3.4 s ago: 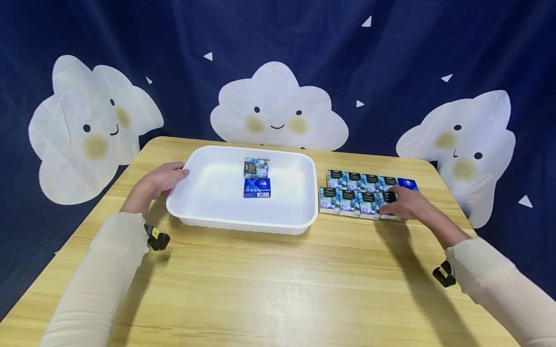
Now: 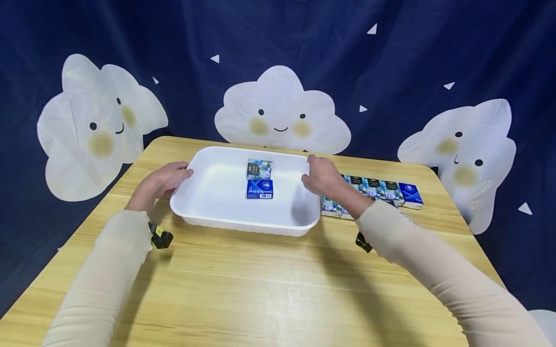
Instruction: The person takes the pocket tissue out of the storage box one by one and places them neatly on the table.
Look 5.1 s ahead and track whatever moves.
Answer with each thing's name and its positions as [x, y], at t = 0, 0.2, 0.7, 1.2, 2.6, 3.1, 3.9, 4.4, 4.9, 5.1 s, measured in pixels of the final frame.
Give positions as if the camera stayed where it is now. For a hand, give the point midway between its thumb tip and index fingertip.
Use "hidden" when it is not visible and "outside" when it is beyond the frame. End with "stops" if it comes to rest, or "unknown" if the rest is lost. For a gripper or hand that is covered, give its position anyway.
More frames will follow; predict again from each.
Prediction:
dark blue tissue pack: [260, 189] [260, 189] [260, 189] [258, 189] [266, 197] [278, 203] [289, 203] stops
right hand: [305, 169] [290, 175] [265, 183] [250, 184] [266, 191] [274, 200] [279, 198] stops

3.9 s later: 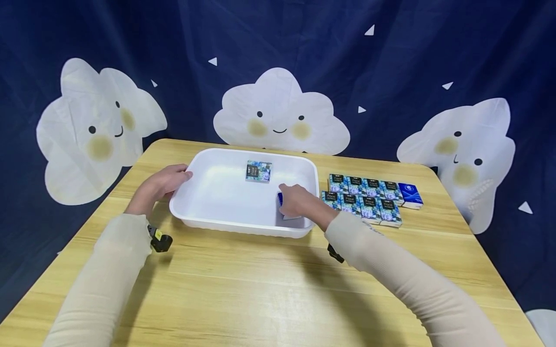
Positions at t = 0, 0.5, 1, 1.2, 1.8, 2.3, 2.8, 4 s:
dark blue tissue pack: [288, 204] [289, 205] [289, 205] [289, 205] [294, 183] [332, 168] [371, 177] [411, 210]
right hand: [279, 199] [280, 204] [281, 203] [281, 202] [289, 183] [327, 163] [369, 173] [411, 204]

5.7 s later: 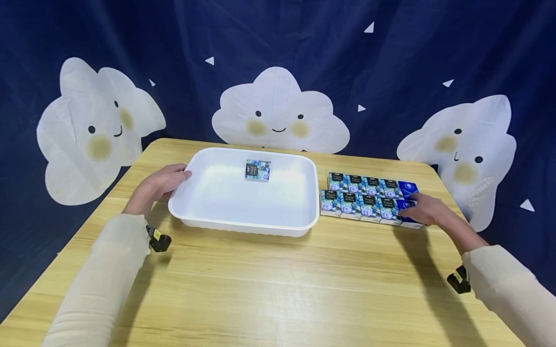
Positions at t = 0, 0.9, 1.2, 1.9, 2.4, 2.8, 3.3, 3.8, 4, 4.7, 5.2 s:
floral tissue pack with black label: [257, 171] [257, 171] [257, 171] [257, 171] [257, 171] [257, 171] [256, 170] [255, 170] [255, 170] [261, 181] [269, 193]
right hand: [407, 205] [382, 178] [356, 166] [295, 165] [260, 173] [249, 171] [246, 171] [247, 171] [248, 171] [257, 182] [264, 188]

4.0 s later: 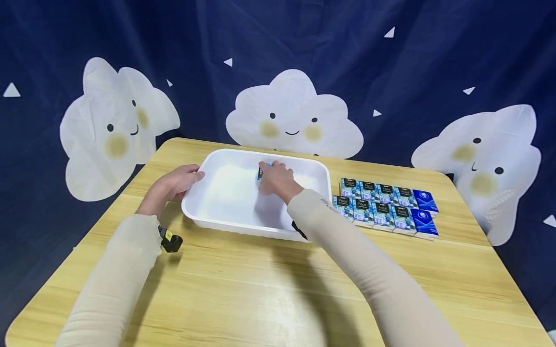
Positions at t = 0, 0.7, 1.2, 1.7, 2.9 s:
floral tissue pack with black label: [268, 173] [273, 184] [280, 196] [282, 201] [293, 180]
right hand: [260, 173] [269, 184] [276, 191] [276, 198] [286, 178]

